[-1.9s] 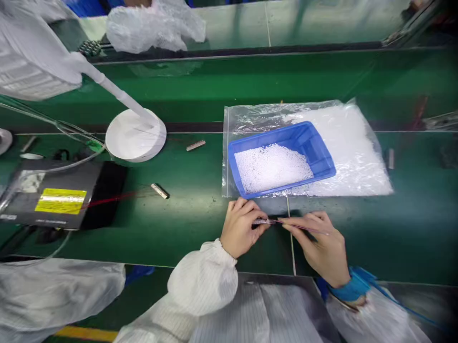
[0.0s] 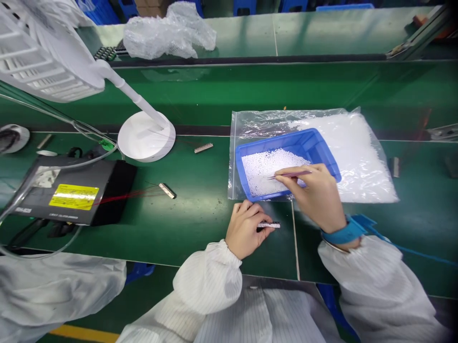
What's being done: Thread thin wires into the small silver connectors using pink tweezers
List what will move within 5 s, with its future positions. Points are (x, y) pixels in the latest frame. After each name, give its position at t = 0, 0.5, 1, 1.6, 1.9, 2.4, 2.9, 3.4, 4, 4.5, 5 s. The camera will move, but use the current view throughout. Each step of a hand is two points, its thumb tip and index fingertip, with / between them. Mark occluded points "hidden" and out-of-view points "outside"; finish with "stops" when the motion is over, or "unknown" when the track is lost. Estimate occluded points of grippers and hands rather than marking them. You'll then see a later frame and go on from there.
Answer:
pink tweezers: (291, 175) (278, 169) (279, 170) (281, 171) (278, 170) (304, 173) (313, 226) (304, 228) (308, 231) (307, 232) (304, 232)
right hand: (279, 177)/(277, 179) (267, 172)/(267, 174) (269, 173)/(268, 175) (271, 174)/(270, 175) (268, 173)/(269, 177) (290, 177)/(286, 175) (299, 226)/(294, 221) (294, 229)/(288, 223) (297, 231)/(291, 223) (296, 233)/(289, 225) (293, 232)/(287, 225)

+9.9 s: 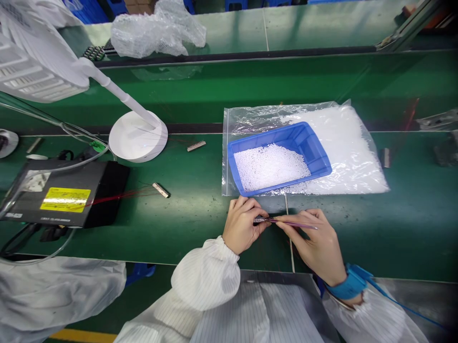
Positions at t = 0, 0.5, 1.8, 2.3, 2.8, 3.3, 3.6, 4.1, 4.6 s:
pink tweezers: (292, 224) (301, 225) (296, 222) (302, 221) (298, 223) (292, 223) (287, 223) (300, 220) (312, 214)
right hand: (281, 225)/(276, 219) (288, 225)/(282, 218) (284, 222)/(279, 219) (288, 222)/(283, 216) (286, 223)/(280, 217) (282, 223)/(278, 221) (279, 224)/(276, 222) (286, 222)/(283, 216) (303, 213)/(300, 211)

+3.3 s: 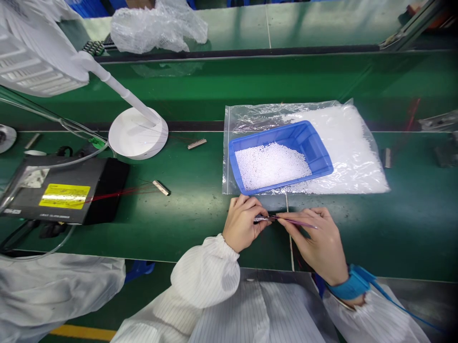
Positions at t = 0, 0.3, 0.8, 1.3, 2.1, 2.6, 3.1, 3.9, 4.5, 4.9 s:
pink tweezers: (293, 222) (287, 222) (300, 219) (312, 213) (338, 224) (326, 228) (344, 242) (323, 228) (317, 224) (302, 226)
small silver connector: (263, 219) (262, 219) (263, 219) (264, 218) (268, 230) (268, 230) (268, 230) (268, 230) (265, 217) (263, 217)
left hand: (273, 220)/(268, 218) (274, 221)/(268, 218) (275, 221)/(268, 217) (275, 223)/(269, 214) (270, 227)/(264, 216) (267, 228)/(259, 225) (259, 216)/(262, 221) (238, 215)/(244, 210) (269, 222)/(269, 213) (269, 219)/(269, 216)
right hand: (283, 222)/(278, 219) (280, 223)/(277, 221) (286, 220)/(283, 215) (304, 212)/(300, 210) (307, 223)/(320, 217) (293, 226)/(302, 220) (300, 230)/(313, 224) unknown

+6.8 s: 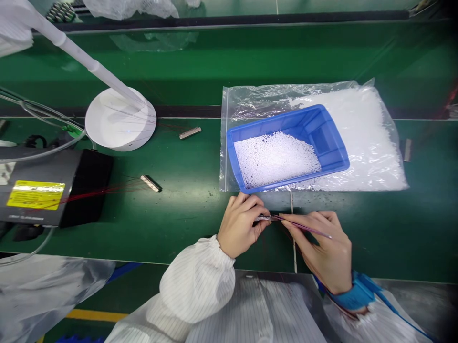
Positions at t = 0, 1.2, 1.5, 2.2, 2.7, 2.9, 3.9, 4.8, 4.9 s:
pink tweezers: (301, 227) (307, 226) (307, 226) (319, 224) (340, 217) (311, 220) (375, 214) (312, 221) (312, 221)
right hand: (287, 224)/(283, 220) (291, 224)/(286, 219) (290, 224)/(286, 218) (300, 221)/(296, 215) (325, 215)/(315, 214) (299, 220)/(288, 215) (342, 209)/(330, 198) (292, 222)/(287, 217) (291, 222)/(286, 216)

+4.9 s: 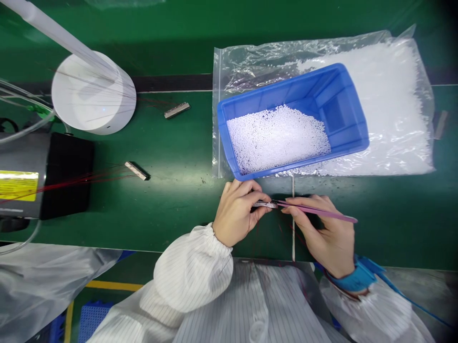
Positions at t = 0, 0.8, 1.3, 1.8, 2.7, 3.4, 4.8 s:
pink tweezers: (314, 212) (313, 214) (311, 216) (310, 216) hidden (312, 136) (320, 212)

